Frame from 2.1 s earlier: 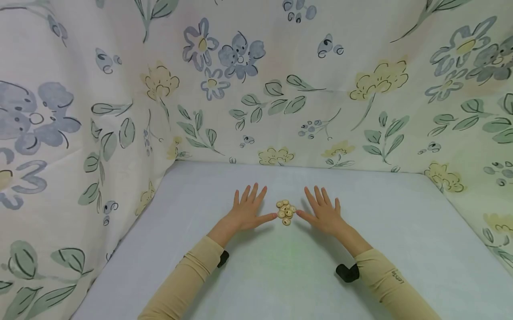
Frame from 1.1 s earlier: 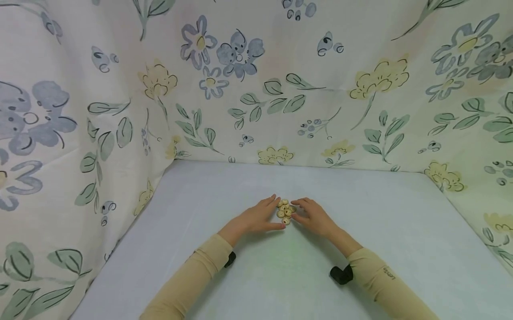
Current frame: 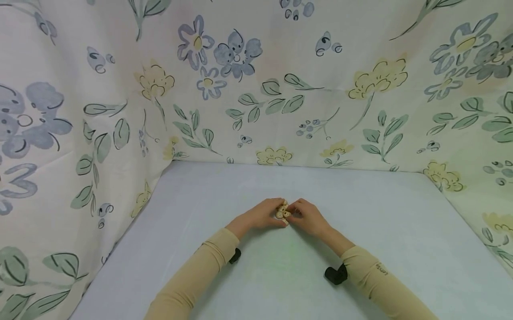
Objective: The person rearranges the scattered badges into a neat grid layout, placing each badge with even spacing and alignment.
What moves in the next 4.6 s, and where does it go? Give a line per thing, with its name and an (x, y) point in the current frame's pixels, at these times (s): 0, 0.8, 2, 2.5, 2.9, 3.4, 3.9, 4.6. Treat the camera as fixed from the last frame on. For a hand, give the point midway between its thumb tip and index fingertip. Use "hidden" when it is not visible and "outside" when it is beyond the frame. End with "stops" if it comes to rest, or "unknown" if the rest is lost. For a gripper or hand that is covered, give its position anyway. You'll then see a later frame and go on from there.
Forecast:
small round yellow badge: (286, 214) (291, 216) (325, 192) stops
right hand: (286, 216) (292, 218) (327, 194) (326, 192) (326, 192) (325, 193) (311, 202) (296, 211)

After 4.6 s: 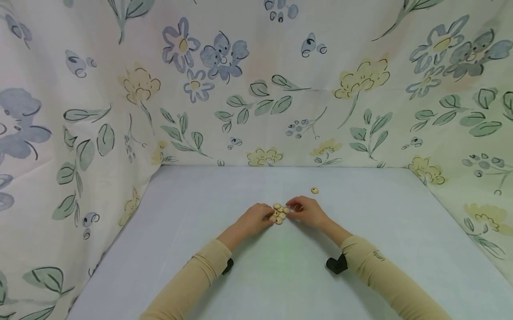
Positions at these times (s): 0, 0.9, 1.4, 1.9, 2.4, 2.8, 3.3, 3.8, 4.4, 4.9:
small round yellow badge: (286, 210) (287, 210) (293, 208) (318, 196) (331, 191) stops
right hand: (288, 211) (286, 211) (293, 210) (319, 198) (332, 192) (332, 191) (332, 191) (333, 192) (331, 193) (315, 197)

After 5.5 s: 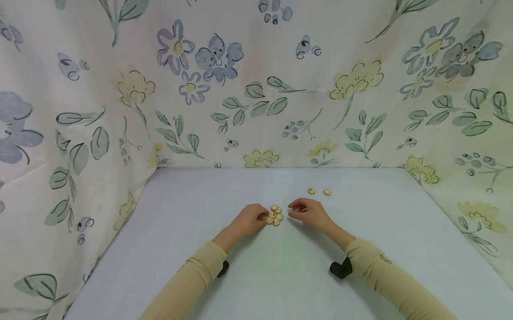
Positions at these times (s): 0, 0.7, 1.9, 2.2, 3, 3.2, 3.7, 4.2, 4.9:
small round yellow badge: (276, 222) (276, 221) (276, 222) (277, 223) (290, 214) (300, 207) (328, 194) (340, 191) (342, 192)
right hand: (290, 212) (277, 222) (275, 225) (276, 225) (290, 217) (301, 209) (330, 196) (343, 191) (345, 193)

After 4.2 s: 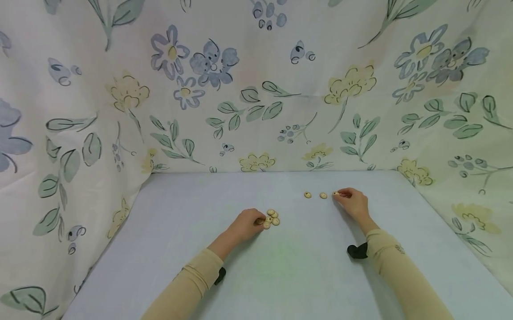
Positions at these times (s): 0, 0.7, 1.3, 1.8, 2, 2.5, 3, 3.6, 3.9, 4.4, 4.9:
right hand: (338, 194) (341, 196) (341, 197) (340, 197) (341, 197) (340, 195) (327, 195) (290, 210) (282, 218) (276, 222) (276, 223)

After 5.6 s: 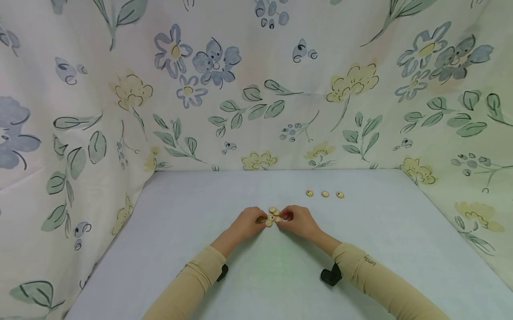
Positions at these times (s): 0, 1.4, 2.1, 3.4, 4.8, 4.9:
small round yellow badge: (278, 219) (309, 207) stops
right hand: (278, 222) (310, 209) (313, 209) (313, 207) (279, 213) (278, 213)

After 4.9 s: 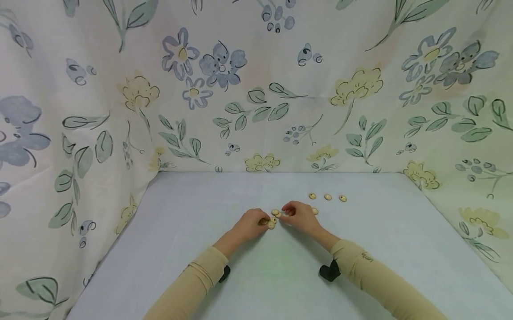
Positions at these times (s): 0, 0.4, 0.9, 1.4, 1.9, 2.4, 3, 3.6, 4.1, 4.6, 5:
small round yellow badge: (279, 214) (279, 215) (279, 214) (279, 215) (285, 215) (297, 212) (319, 210) (331, 210) stops
right hand: (281, 215) (279, 216) (279, 216) (280, 217) (285, 218) (298, 215) (321, 213) (333, 212) stops

